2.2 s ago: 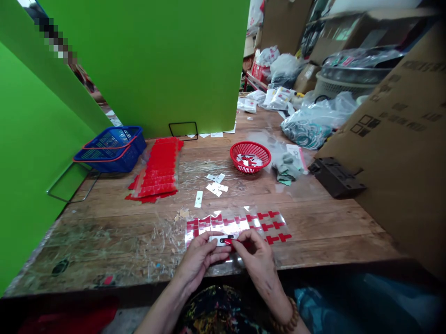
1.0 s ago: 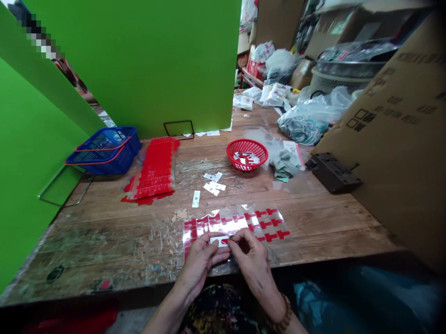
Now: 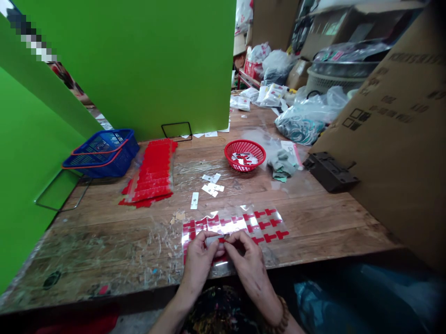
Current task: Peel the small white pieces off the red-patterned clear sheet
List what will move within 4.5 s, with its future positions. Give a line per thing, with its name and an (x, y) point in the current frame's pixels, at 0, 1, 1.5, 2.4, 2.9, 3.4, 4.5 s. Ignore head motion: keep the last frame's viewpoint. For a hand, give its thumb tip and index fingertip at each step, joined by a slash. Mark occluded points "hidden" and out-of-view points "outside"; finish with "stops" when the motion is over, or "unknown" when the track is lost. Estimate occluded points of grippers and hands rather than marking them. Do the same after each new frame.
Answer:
left hand: (223, 239)/(218, 237) (223, 241)/(219, 236) (224, 241)/(218, 237) (221, 242)/(216, 237) (215, 240)/(210, 236) (216, 240)/(212, 236) (213, 234)/(211, 232)
right hand: (230, 244)/(229, 246) (231, 241)/(231, 244) (231, 241)/(230, 246) (231, 242)/(228, 246) (235, 237)/(233, 241) (226, 234)/(225, 242) (223, 233)/(225, 240)

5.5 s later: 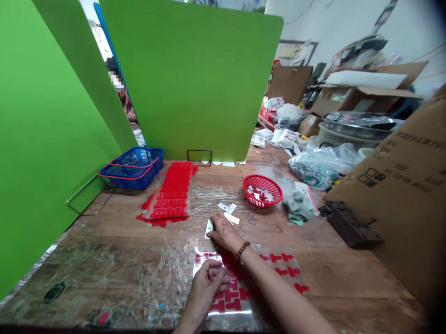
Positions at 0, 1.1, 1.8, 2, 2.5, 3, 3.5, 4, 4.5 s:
small white card: (209, 228) (220, 264) (225, 260) (226, 260) (224, 259) (224, 259) (225, 259) (224, 259) (225, 263)
clear sheet with red stickers: (247, 277) (247, 277) (258, 282) stops
left hand: (226, 268)/(222, 267) (224, 261)/(223, 264) (231, 259)/(227, 258) (232, 260)/(228, 259) (232, 260)/(228, 257) (233, 262)/(228, 257) (233, 261)/(228, 257) (231, 261)/(226, 256) (230, 269)/(227, 257)
right hand: (212, 232)/(211, 225) (248, 282)/(243, 276) (251, 255)/(246, 255) (250, 255)/(244, 257) (249, 257)/(243, 257) (249, 261)/(243, 258) (245, 258)/(243, 261) (245, 258)/(245, 263) (248, 264)/(251, 266)

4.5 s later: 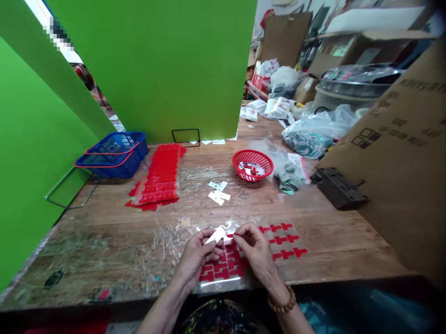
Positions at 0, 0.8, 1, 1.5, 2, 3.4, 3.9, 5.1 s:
small white card: (216, 237) (224, 248) (224, 248) (223, 249) (223, 249) stops
red T-shaped sticker: (231, 236) (228, 250) (228, 250) (228, 250) (227, 251) (226, 246) stops
left hand: (219, 242)/(217, 232) (228, 257)/(227, 242) (228, 258)/(227, 242) (228, 258)/(227, 243) (228, 258)/(227, 243) (228, 246)/(225, 239) stops
right hand: (236, 235)/(239, 237) (238, 249)/(239, 253) (239, 249)/(239, 254) (238, 250)/(238, 255) (238, 249)/(236, 255) (234, 250)/(233, 254) (237, 243)/(236, 249) (235, 242)/(235, 247)

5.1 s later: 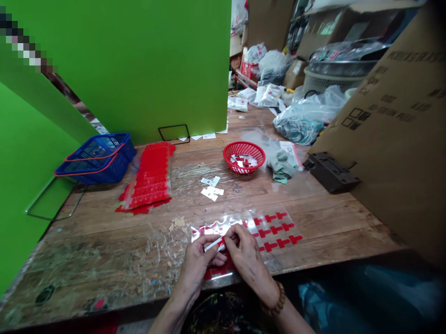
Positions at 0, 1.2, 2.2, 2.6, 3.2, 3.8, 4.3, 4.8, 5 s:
small white card: (214, 244) (214, 242) (213, 243) (209, 246) (238, 162) hidden hidden hidden hidden
small white card: (217, 191) (217, 191) (217, 191) (217, 191) (217, 191) (214, 191) (215, 212) (213, 233) (211, 233)
left hand: (222, 244)/(220, 238) (220, 243)/(218, 236) (221, 242)/(219, 236) (219, 240)/(215, 240) (210, 234)/(208, 231) (211, 235)/(210, 232) (202, 227)/(209, 230) (215, 235)/(210, 234) (214, 232)/(210, 232)
right hand: (229, 237)/(229, 242) (231, 231)/(228, 231) (225, 234)/(223, 231) (220, 244)/(218, 237) (244, 169)/(247, 164) (221, 194)/(220, 194) (228, 210)/(225, 214) (239, 235)/(232, 231) (235, 236)/(229, 235)

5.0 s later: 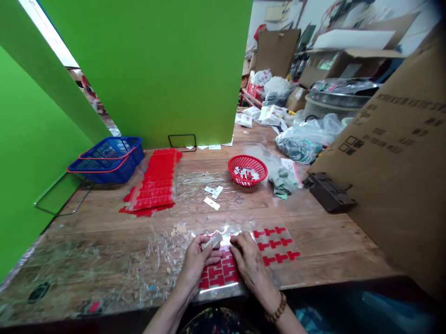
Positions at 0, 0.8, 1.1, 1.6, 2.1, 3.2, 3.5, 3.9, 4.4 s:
small white card: (213, 241) (212, 241) (212, 241) (211, 241) (212, 241) (220, 250) stops
red T-shaped sticker: hidden (225, 242) (226, 241) (224, 243) (226, 248) stops
left hand: (216, 241)/(212, 241) (216, 241)/(213, 237) (216, 242)/(213, 238) (216, 242)/(212, 238) (215, 243)/(213, 239) (224, 253)/(222, 244) stops
right hand: (236, 246)/(230, 245) (234, 248)/(227, 250) (234, 248)/(228, 240) (232, 245)/(230, 253) (231, 247)/(234, 251) (234, 252)/(234, 257) stops

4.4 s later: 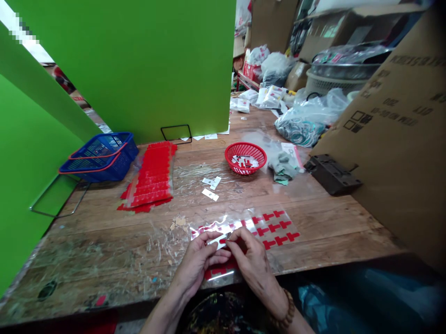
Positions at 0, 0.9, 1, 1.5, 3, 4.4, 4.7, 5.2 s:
small white card: (218, 239) (218, 239) (217, 240) (212, 239) (214, 242) (224, 227) (249, 165) hidden
left hand: (222, 243)/(220, 235) (223, 242)/(221, 235) (224, 242)/(221, 236) (221, 238)/(218, 233) (222, 241)/(219, 237) (214, 235)/(213, 233) stops
right hand: (233, 241)/(231, 246) (232, 242)/(230, 247) (232, 243)/(230, 247) (228, 243)/(226, 248) (232, 240)/(227, 242) (235, 218)/(237, 224) (248, 165)/(248, 160) (215, 199)/(214, 197)

